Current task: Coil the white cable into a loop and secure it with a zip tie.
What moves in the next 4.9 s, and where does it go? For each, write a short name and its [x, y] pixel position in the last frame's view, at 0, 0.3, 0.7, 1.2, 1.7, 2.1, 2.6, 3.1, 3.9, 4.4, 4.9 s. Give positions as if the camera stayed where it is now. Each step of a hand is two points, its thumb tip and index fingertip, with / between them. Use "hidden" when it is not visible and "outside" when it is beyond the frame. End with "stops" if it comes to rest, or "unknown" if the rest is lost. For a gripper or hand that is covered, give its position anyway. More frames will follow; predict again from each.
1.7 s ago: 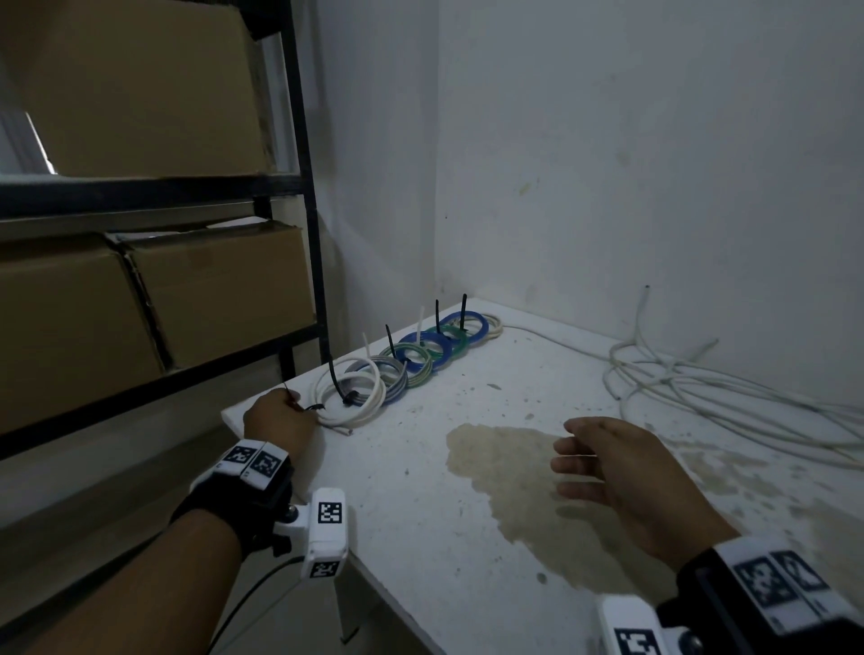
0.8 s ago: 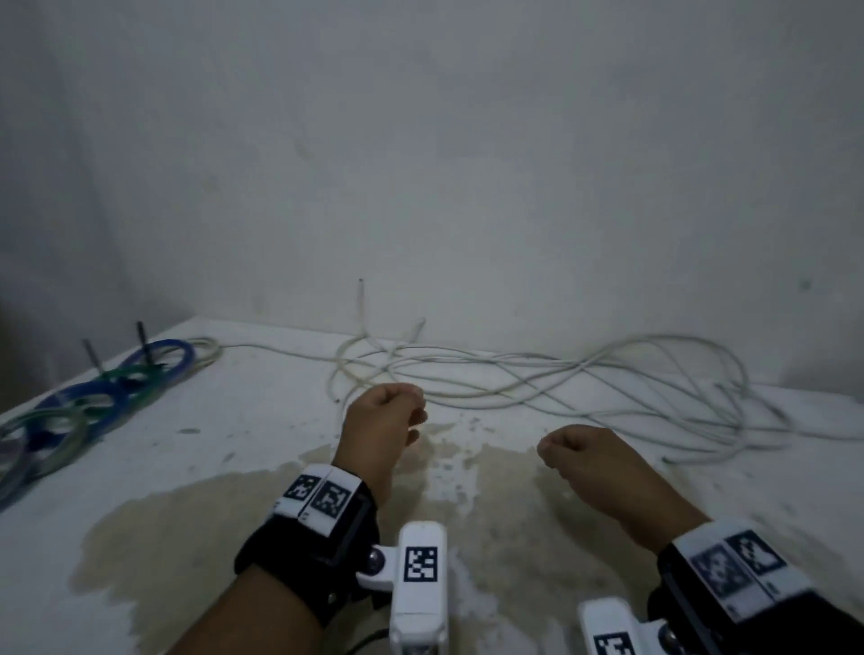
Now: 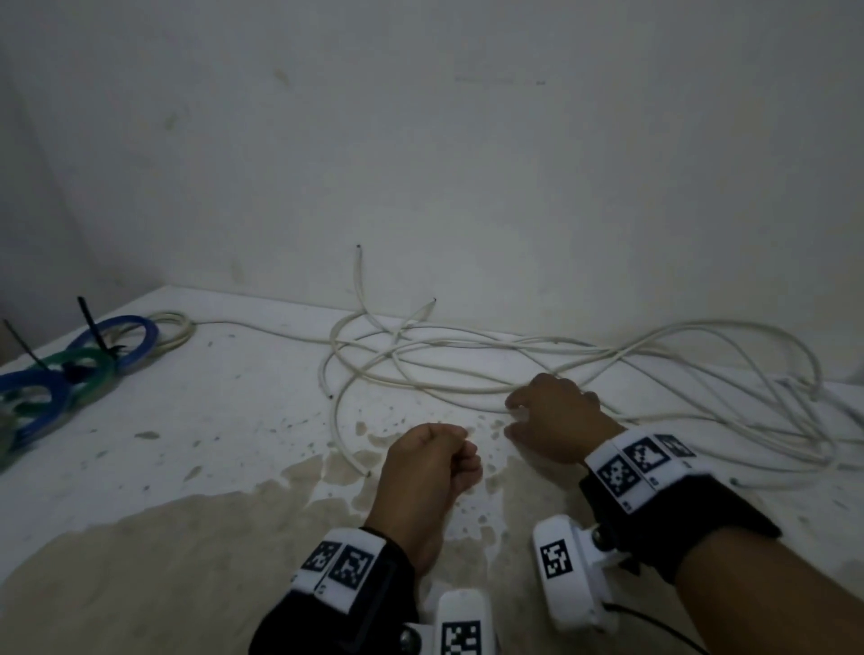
short white cable: [473, 401] [482, 417] [525, 328] [622, 170] [692, 123] [793, 152] [570, 382] [666, 547] [598, 464] [606, 469] [659, 462]
left hand: [459, 437]/[470, 439] [454, 436]/[444, 414] [464, 431]/[414, 393] [439, 316]/[472, 368] [550, 249]/[613, 253] [604, 254]/[670, 261] [366, 113]/[353, 139] [509, 250]/[533, 263] [616, 375]/[659, 384] [629, 426]/[662, 415] [682, 416]/[675, 422]
right hand: [504, 422]/[504, 402] [521, 415]/[539, 428] [570, 313]/[565, 334] [718, 211]/[728, 265] [713, 306]/[730, 270] [664, 406]/[623, 417] [793, 533]/[816, 577] [838, 363]/[829, 325] [684, 486]/[653, 472] [652, 450]/[646, 452] [634, 446]/[594, 449]

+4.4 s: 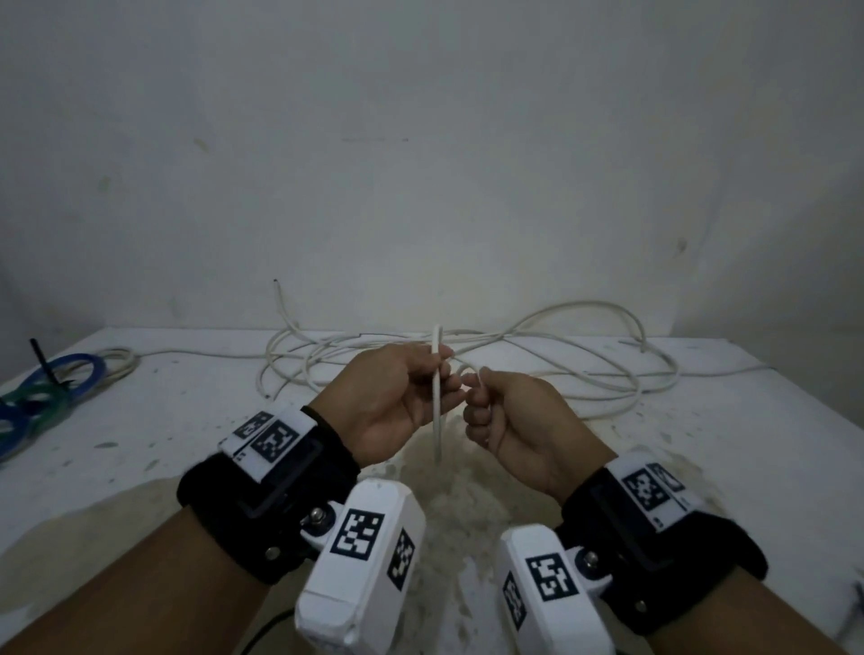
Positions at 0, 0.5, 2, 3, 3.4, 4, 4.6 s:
short white cable: [437, 392] [460, 378] [624, 245] [484, 366] [473, 365] [469, 352] [408, 309]
left hand: [441, 360]/[459, 350] [461, 346]/[462, 352] [460, 329]/[468, 326] [485, 304]/[461, 316] [469, 288]/[461, 298] [461, 272]/[467, 320] [360, 247]/[382, 277]
right hand: [472, 379]/[464, 378] [451, 374]/[426, 379] [745, 195]/[757, 179] [480, 307]/[462, 330] [476, 293]/[455, 318] [477, 285]/[464, 307] [398, 421]/[424, 375]

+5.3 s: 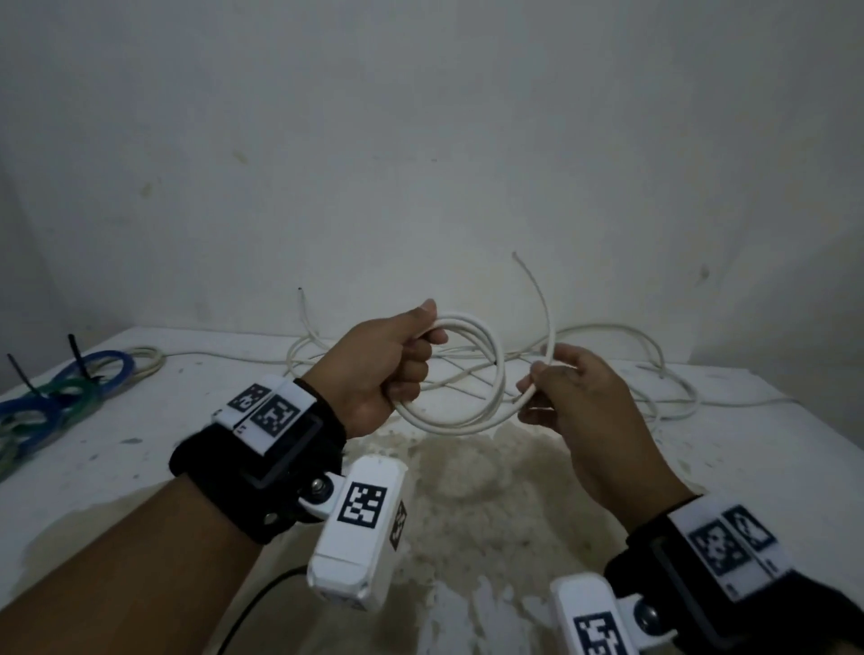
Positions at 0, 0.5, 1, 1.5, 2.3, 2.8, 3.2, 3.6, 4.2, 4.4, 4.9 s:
short white cable: [456, 374] [462, 403] [489, 412] [525, 421] [617, 529] [586, 507] [544, 473] [527, 465] [502, 482] [500, 490] [500, 490]
black zip tie: hidden hidden hidden hidden outside outside [654, 440] [540, 470] [475, 409] [476, 416] [487, 423]
left hand: [434, 300]/[441, 338] [465, 325]/[469, 370] [433, 304]/[450, 353] [507, 336]/[527, 380] [574, 456]/[583, 487] [542, 448]/[553, 467] [502, 423]/[517, 432] [488, 421]/[501, 407] [490, 423]/[508, 423] [482, 424]/[490, 410] [495, 414]/[494, 394]
right hand: [534, 361]/[536, 346] [514, 362]/[493, 333] [518, 365]/[490, 367] [558, 370]/[526, 356] outside outside [711, 463]/[708, 502] [566, 503]/[576, 539] [510, 453]/[496, 458] [492, 433]/[481, 436] [521, 428]/[515, 408]

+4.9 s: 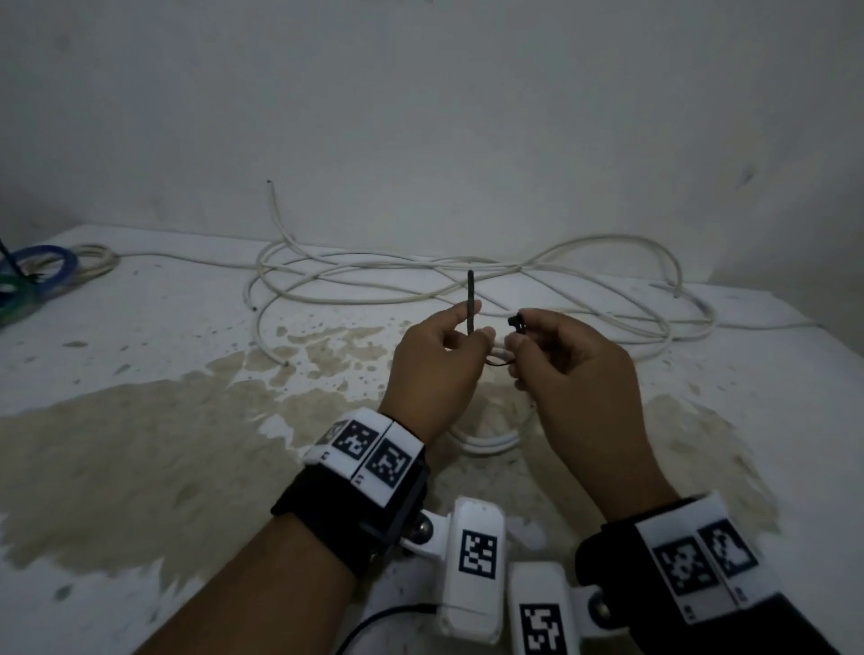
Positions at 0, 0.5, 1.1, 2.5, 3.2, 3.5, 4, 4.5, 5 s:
short white cable: [486, 405] [502, 408] [517, 418] [533, 429] [527, 429] [532, 422] [535, 421] [526, 424] [531, 441]
black zip tie: [475, 331] [510, 347] [534, 335] [555, 338] [543, 350] [542, 338] [542, 346] [539, 342] [550, 355]
left hand: [486, 321]/[486, 299] [493, 323]/[511, 317] [517, 337]/[534, 351] [539, 350]/[545, 390] [533, 336]/[550, 337] [533, 339]/[547, 328] [538, 341]/[545, 333] [525, 352]/[534, 350] [525, 358]/[539, 361]
right hand: [515, 336]/[510, 312] [539, 335]/[536, 307] [556, 326]/[546, 303] [537, 341]/[536, 364] [552, 329]/[534, 324] [559, 330]/[537, 324] [549, 340]/[531, 335] [545, 331]/[543, 334] [553, 345]/[540, 355]

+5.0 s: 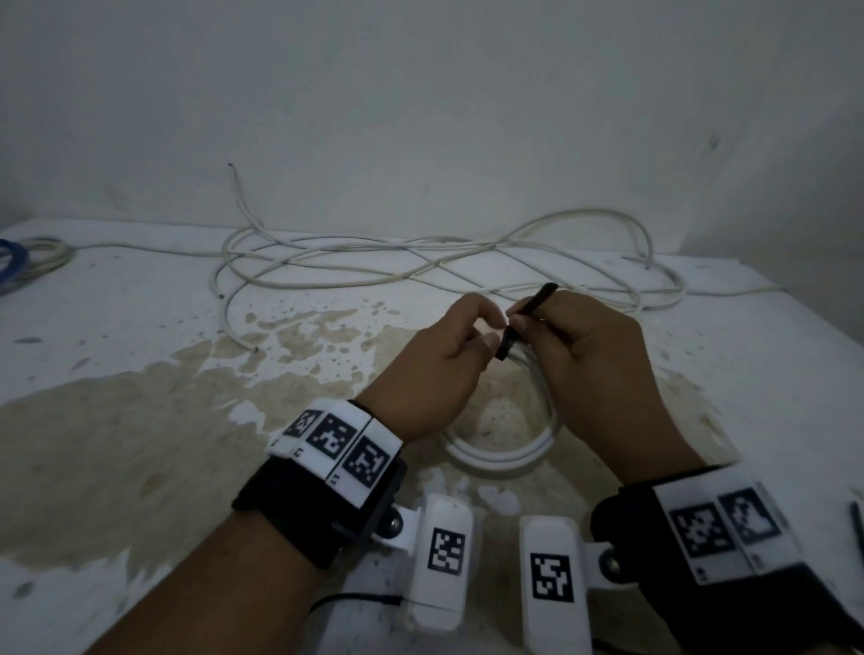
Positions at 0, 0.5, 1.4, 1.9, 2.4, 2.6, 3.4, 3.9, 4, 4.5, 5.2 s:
short white cable: [502, 411] [506, 416] [485, 412] [486, 333] [471, 314] [443, 309] [20, 240] [84, 239] [85, 237] [75, 240] [75, 240]
black zip tie: [518, 324] [520, 305] [506, 304] [438, 268] [398, 251] [363, 281] outside [20, 215] [22, 212] [12, 221] [12, 221]
left hand: [494, 329]/[507, 331] [519, 334]/[519, 338] [501, 323]/[486, 347] [442, 285]/[457, 288] [421, 279]/[446, 286] [348, 299]/[369, 272] [73, 276]/[81, 274] [108, 266]/[84, 269] [107, 263]/[86, 271] [102, 247]/[16, 246] [246, 320]/[217, 323]
right hand: [520, 314]/[508, 325] [514, 311]/[503, 322] [497, 321]/[485, 332] [525, 311]/[510, 339] [515, 282]/[487, 283] [469, 265]/[455, 287] [323, 289]/[309, 302] [335, 289]/[318, 305] [335, 289]/[318, 305] [334, 282]/[316, 301] [338, 306]/[323, 310]

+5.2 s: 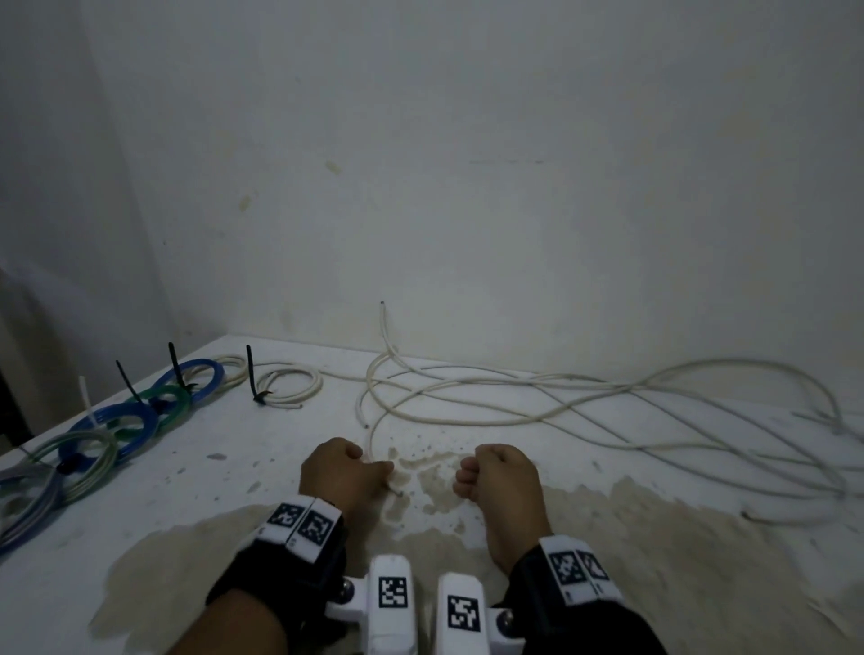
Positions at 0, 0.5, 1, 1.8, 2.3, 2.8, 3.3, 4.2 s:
long white cable: [581, 398] [576, 398] [422, 390] [529, 211] [551, 251] [566, 228] [590, 277] [539, 254]
left hand: [391, 457]/[362, 455] [366, 450]/[364, 450] [379, 249]/[396, 264] [348, 243]/[363, 271] [581, 245]/[604, 288] [381, 233]/[414, 246] [577, 291]/[495, 195] [494, 257]/[523, 278]
right hand: [482, 455]/[469, 460] [475, 457]/[473, 441] [400, 420]/[423, 440] [795, 184]/[784, 225] [675, 216]/[667, 210] outside [789, 289]/[778, 300] [699, 451]/[647, 398]

